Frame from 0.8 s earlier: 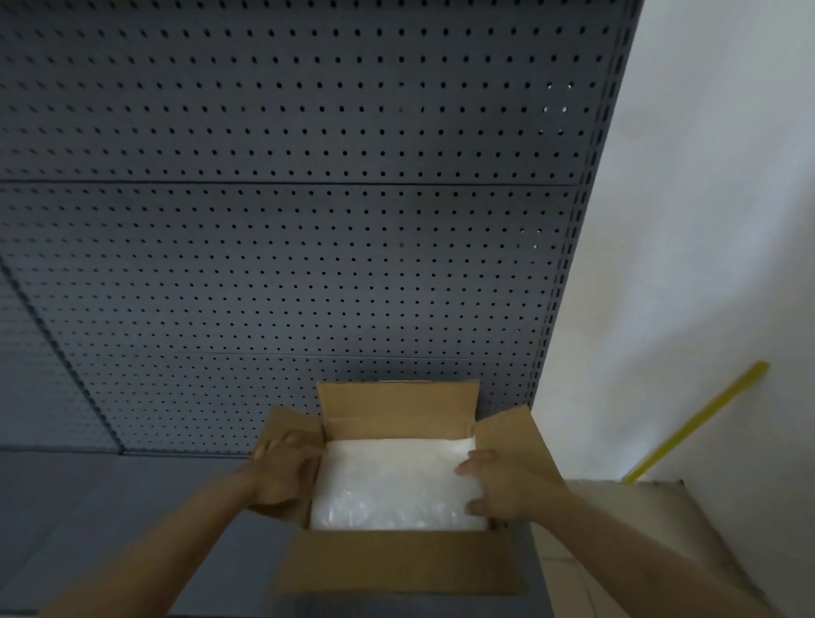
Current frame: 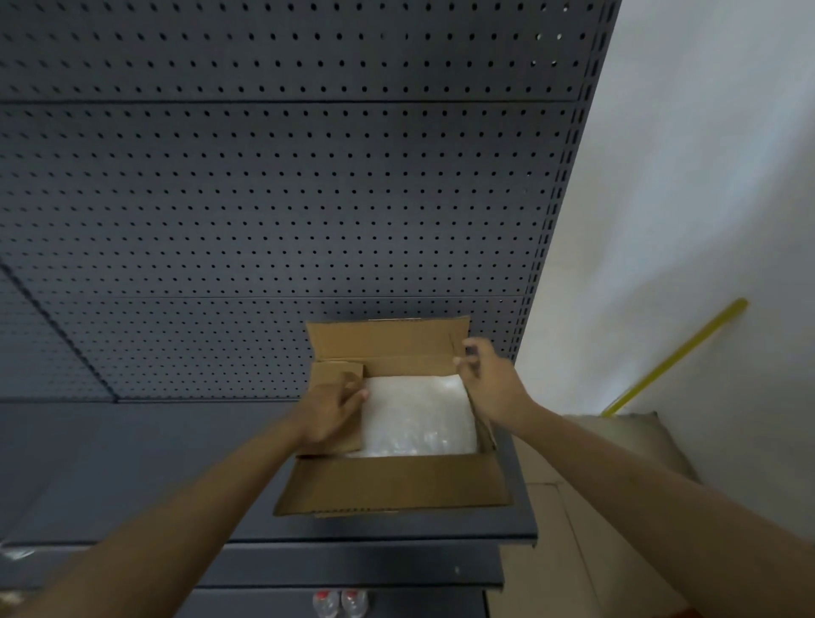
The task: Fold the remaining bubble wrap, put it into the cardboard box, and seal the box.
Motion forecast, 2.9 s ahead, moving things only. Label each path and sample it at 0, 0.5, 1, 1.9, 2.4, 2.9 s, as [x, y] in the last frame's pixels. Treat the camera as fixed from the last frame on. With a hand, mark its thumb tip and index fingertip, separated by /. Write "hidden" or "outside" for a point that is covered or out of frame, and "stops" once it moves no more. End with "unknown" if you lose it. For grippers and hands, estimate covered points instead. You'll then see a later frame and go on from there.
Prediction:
left hand: [367, 391]/[361, 386] [360, 489]/[374, 419] [341, 446]/[361, 445] [349, 421]/[380, 326] [355, 431]/[385, 379] [377, 398]/[376, 383]
right hand: [460, 357]/[463, 342] [465, 403]/[455, 398] [454, 382]/[452, 393] [457, 407]/[440, 395] [421, 397]/[418, 362] [419, 400]/[417, 372]

